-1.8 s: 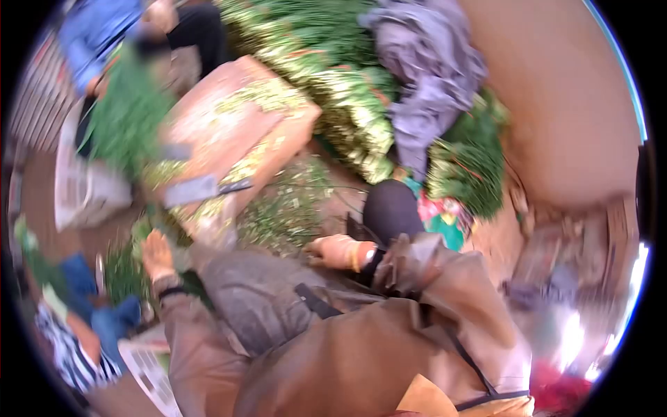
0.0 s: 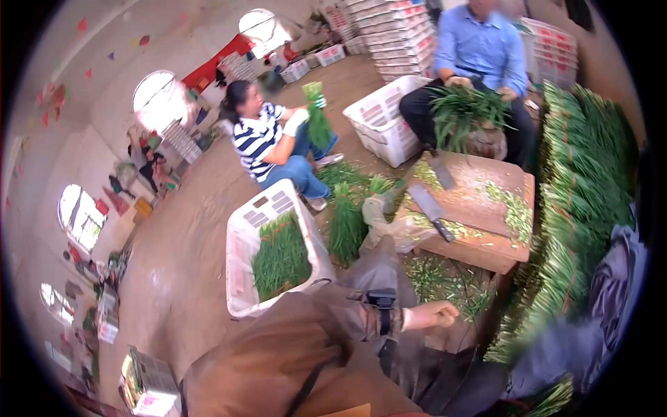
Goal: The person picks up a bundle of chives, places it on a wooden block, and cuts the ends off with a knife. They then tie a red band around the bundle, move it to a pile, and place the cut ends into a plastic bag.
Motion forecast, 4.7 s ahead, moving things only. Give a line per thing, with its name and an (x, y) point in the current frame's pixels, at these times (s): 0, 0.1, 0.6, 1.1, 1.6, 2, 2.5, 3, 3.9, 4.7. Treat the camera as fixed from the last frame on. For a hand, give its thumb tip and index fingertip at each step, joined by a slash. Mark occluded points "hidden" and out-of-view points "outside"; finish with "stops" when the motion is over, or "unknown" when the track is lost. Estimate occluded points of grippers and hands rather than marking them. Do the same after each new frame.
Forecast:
cleaver with black handle: (428, 207) (428, 207) (428, 207) (428, 207) (428, 207) (428, 204) (505, 237) (495, 229) (475, 201) (476, 193)
chive bundle with red band: hidden hidden (266, 233) (283, 210) (375, 215) (383, 153) (426, 178) (422, 174) (426, 167) (430, 165)

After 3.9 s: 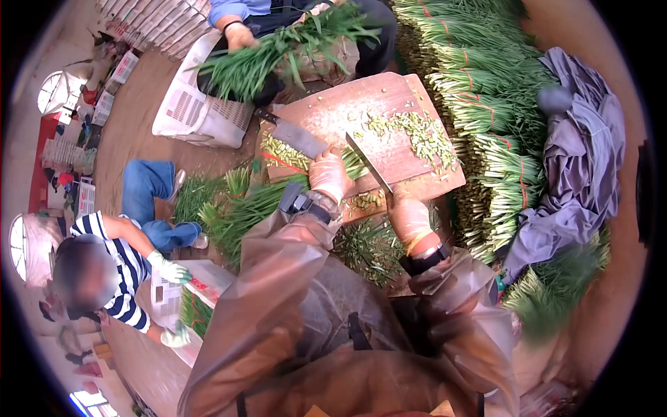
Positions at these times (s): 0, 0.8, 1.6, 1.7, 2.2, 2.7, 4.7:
cleaver with black handle: (370, 165) (363, 149) (409, 145) (410, 140) (409, 158) stops
chive bundle with red band: (281, 193) (285, 192) (311, 196) (306, 198) (262, 274) (247, 244) (240, 188)
left hand: (348, 176)/(336, 152) (354, 181)/(341, 155) (316, 220)/(295, 167) (311, 223)/(289, 172) (258, 270)/(234, 261) (238, 221)/(223, 212) (478, 306)/(468, 263)
right hand: (391, 194)/(396, 195) (380, 176)/(387, 178) (418, 173)/(422, 166) (417, 173)/(422, 163) (392, 276)/(392, 263) (394, 322)/(394, 311) (501, 321)/(508, 293)

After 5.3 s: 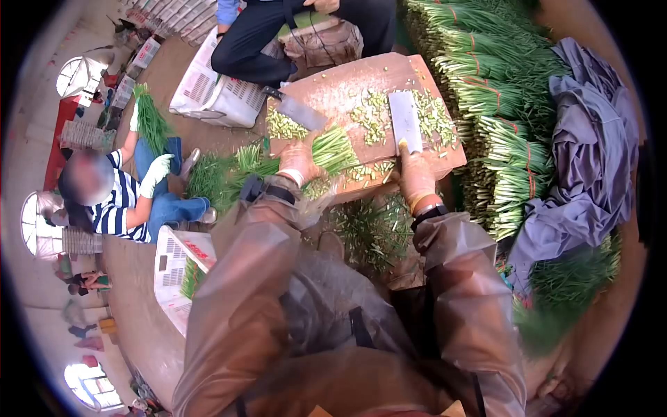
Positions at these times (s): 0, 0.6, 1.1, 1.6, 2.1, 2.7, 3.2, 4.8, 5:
cleaver with black handle: (405, 125) (357, 139) (357, 143) (350, 131) (391, 122) (356, 136) (360, 133) (398, 132) (398, 132)
chive bundle with red band: (307, 160) (286, 171) (279, 175) (279, 171) (298, 162) (316, 162) (314, 162) (255, 211) (255, 211)
left hand: (323, 174)/(312, 127) (332, 150)/(321, 132) (344, 152)/(331, 132) (343, 155)/(331, 130) (334, 167)/(321, 118) (311, 172)/(329, 148) (315, 172)/(319, 138) (363, 268)/(364, 236) (377, 269)/(375, 243)
right hand: (398, 167)/(404, 142) (376, 169)/(382, 172) (374, 172)/(381, 177) (363, 155)/(370, 159) (394, 155)/(402, 155) (371, 158)/(378, 159) (375, 148)/(377, 147) (515, 301)/(518, 293) (517, 309)/(516, 307)

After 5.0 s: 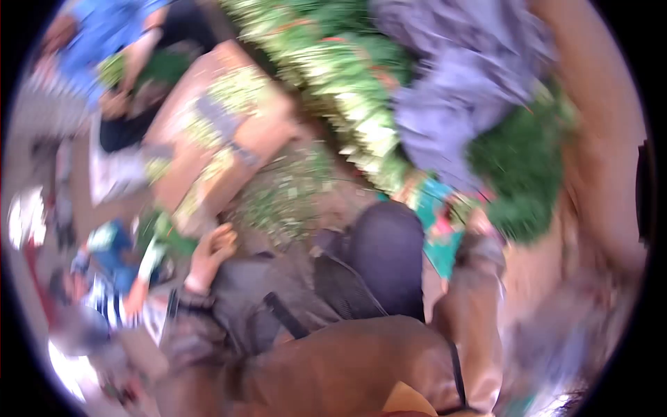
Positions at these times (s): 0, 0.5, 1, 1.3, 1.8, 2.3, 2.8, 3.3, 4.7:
cleaver with black handle: (222, 122) (222, 122) (222, 122) (222, 122) (222, 122) (222, 122) (212, 119) (201, 122) (166, 171)
chive bundle with red band: hidden hidden hidden (178, 344) (162, 347) (154, 293) (104, 258) (161, 199) (154, 226)
left hand: (235, 246)/(231, 224) (276, 262)/(267, 241) unknown

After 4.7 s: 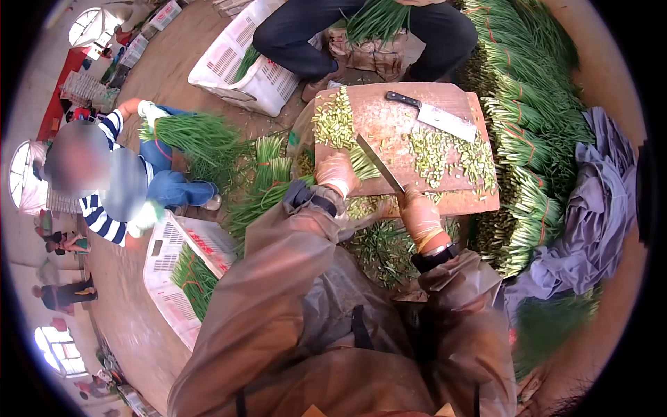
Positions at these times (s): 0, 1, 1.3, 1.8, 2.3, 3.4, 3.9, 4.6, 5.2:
cleaver with black handle: (381, 165) (377, 169) (420, 152) (421, 176) stops
chive bundle with red band: (297, 191) (349, 170) (324, 189) (265, 244) (275, 306) (292, 307) (290, 308) (296, 307) (306, 317)
left hand: (354, 176)/(342, 158) (355, 187)/(341, 147) (331, 207)/(307, 157) (278, 254)/(244, 223) (277, 319)/(256, 316) (310, 332)/(329, 304) (308, 332)/(326, 304) (313, 331)/(327, 308) (327, 348)/(332, 313)
right hand: (397, 191)/(405, 195) (398, 193)/(401, 193) (432, 182)/(435, 176) (406, 263)/(406, 251) (312, 282)/(288, 289) (379, 375)/(378, 374) (377, 360)/(377, 358) (389, 347)/(392, 344) (388, 369)/(385, 367)

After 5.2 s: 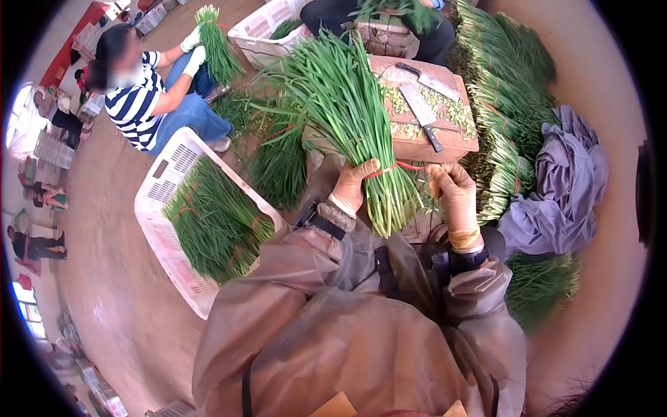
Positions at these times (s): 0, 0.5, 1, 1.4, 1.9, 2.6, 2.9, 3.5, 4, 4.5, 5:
chive bundle with red band: (360, 136) (374, 132) (364, 116) (363, 119) (362, 114) (373, 119) (391, 132) (391, 132) (361, 137) (353, 125) (406, 157)
left hand: (377, 160)/(376, 142) (372, 162)/(386, 140) (365, 145)/(379, 134) (362, 143)/(377, 138) (358, 143)/(371, 135) (380, 165)/(389, 148) (391, 171)/(401, 155) (374, 152)/(380, 137) (341, 136)/(359, 130) (356, 149)/(367, 140) (389, 165)/(400, 157)
right hand: (430, 168)/(427, 170) (432, 120)/(428, 123) (373, 141)/(366, 128) (369, 134)/(373, 123) (362, 129)/(363, 116) (456, 130)/(453, 121) (413, 144)/(409, 135) (410, 153)/(413, 136) (465, 183)/(461, 173) (459, 202)/(456, 194) (440, 163)/(441, 152)

